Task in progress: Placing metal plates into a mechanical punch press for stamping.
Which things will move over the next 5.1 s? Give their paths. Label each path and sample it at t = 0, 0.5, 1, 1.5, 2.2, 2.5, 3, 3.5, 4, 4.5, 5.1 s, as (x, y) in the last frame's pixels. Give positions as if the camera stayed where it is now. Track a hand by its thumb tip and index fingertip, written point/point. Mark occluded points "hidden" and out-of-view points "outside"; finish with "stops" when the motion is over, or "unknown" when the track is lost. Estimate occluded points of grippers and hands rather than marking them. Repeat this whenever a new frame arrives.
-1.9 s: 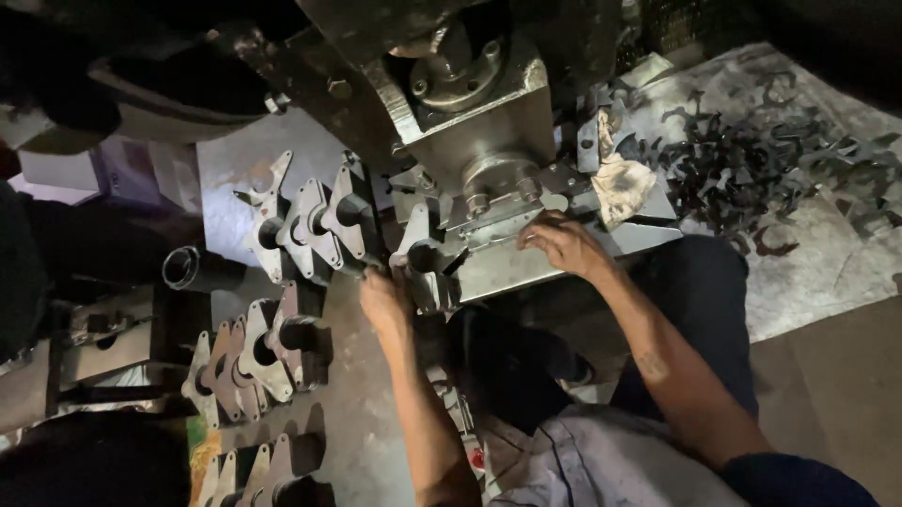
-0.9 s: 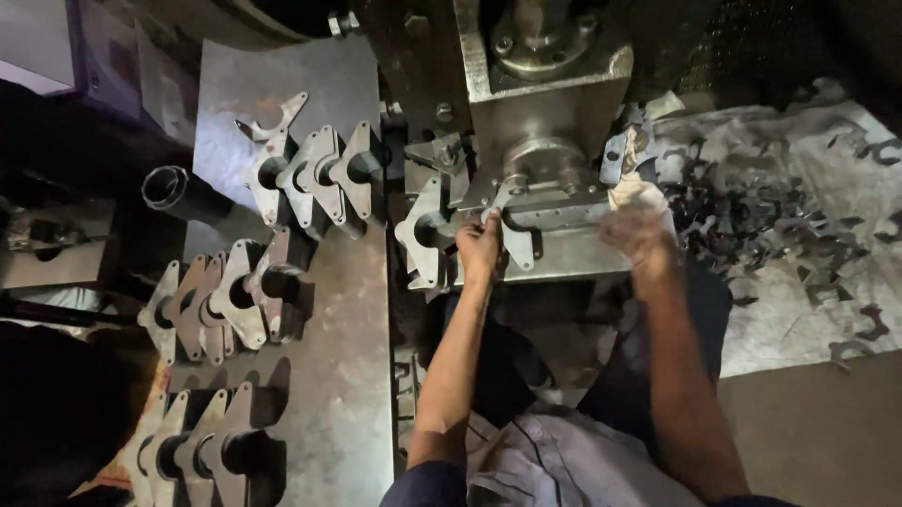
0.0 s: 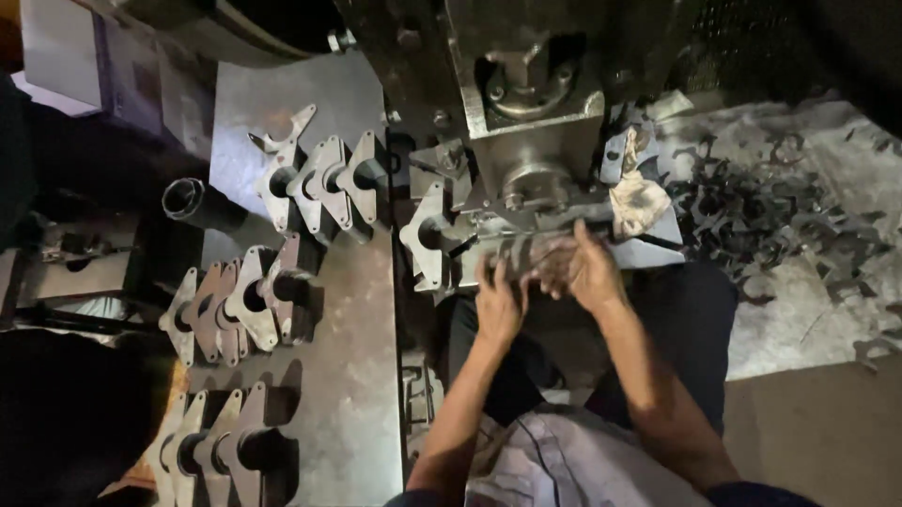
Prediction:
flat notched metal plate: (524, 253) (515, 241) (533, 220) (535, 213) hidden hidden hidden hidden hidden hidden hidden
flat notched metal plate: (417, 237) (417, 237) (417, 237) (417, 237) (502, 239) (507, 229) (507, 232) (524, 223) (532, 215) (533, 212) hidden
flat notched metal plate: hidden hidden hidden hidden (418, 235) (418, 235) (418, 235) (418, 235) (418, 235) (418, 235) (508, 241)
left hand: (524, 277)/(502, 253) (503, 232)/(507, 230) (487, 265)/(493, 260) (420, 238)/(401, 253) (500, 237)/(500, 256) (503, 221)/(496, 239) (508, 281)/(502, 280) (501, 235)/(497, 209) (513, 257)/(518, 249) (418, 232)/(400, 237) (502, 241)/(505, 257)
right hand: (573, 227)/(541, 252) (570, 258)/(555, 254) (550, 241)/(541, 235) (542, 233)/(537, 222) (653, 201)/(642, 195) (551, 256)/(538, 262) (528, 249)/(524, 256) (572, 226)/(560, 220) (559, 241)/(544, 230) (551, 233)/(550, 210) (697, 191)/(651, 185)

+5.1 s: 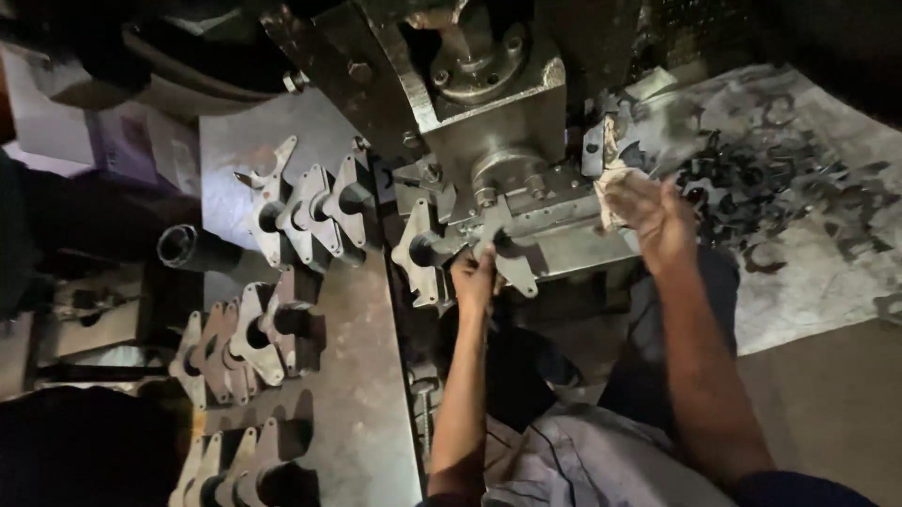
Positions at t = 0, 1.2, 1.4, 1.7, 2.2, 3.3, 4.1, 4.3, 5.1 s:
flat notched metal plate: (499, 245) (525, 232) (503, 247) (502, 238) (513, 225) (528, 209) hidden hidden hidden
flat notched metal plate: (409, 253) (409, 253) (409, 253) (409, 253) (409, 253) (409, 253) (499, 243) (499, 240) (498, 235)
left hand: (492, 246)/(497, 261) (510, 247)/(503, 228) (483, 237)/(485, 248) (491, 241)/(486, 217) (512, 279)/(516, 273) (432, 255)/(427, 256) (486, 217)/(489, 238) (486, 237)/(484, 245) (494, 230)/(490, 211)
right hand: (673, 179)/(629, 177) (566, 223)/(554, 217) (566, 240)/(545, 221) (528, 286)/(519, 290) (529, 245)/(515, 242) (551, 215)/(557, 188) (519, 258)/(514, 264) (519, 255)/(517, 263) (534, 257)/(527, 255)

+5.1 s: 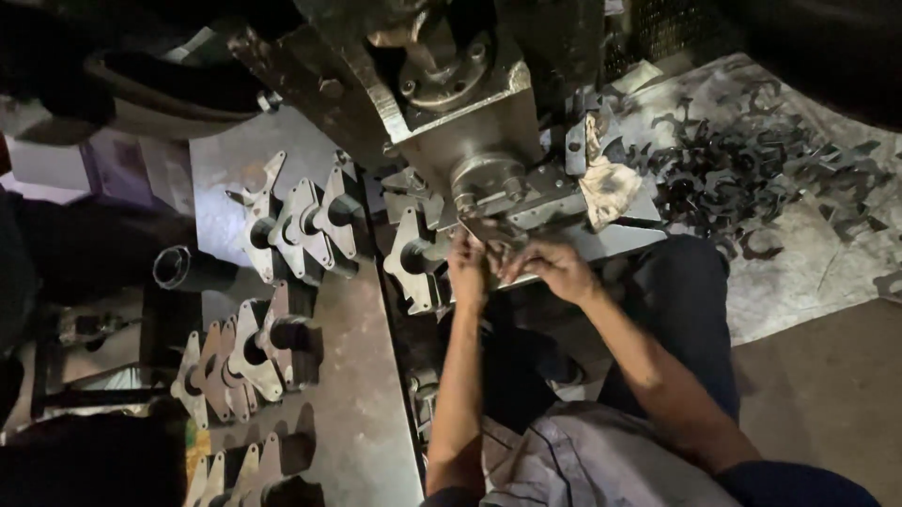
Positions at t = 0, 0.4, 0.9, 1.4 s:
flat notched metal plate: (488, 242) (503, 222) (511, 217) hidden
flat notched metal plate: (399, 259) (399, 259) (399, 259) (472, 250)
left hand: (486, 237)/(480, 219) (487, 274)/(489, 268) (398, 257)/(381, 273) (469, 250)/(472, 263)
right hand: (525, 261)/(518, 259) (523, 237)/(513, 231) (524, 220)/(534, 188) (629, 166)/(599, 170)

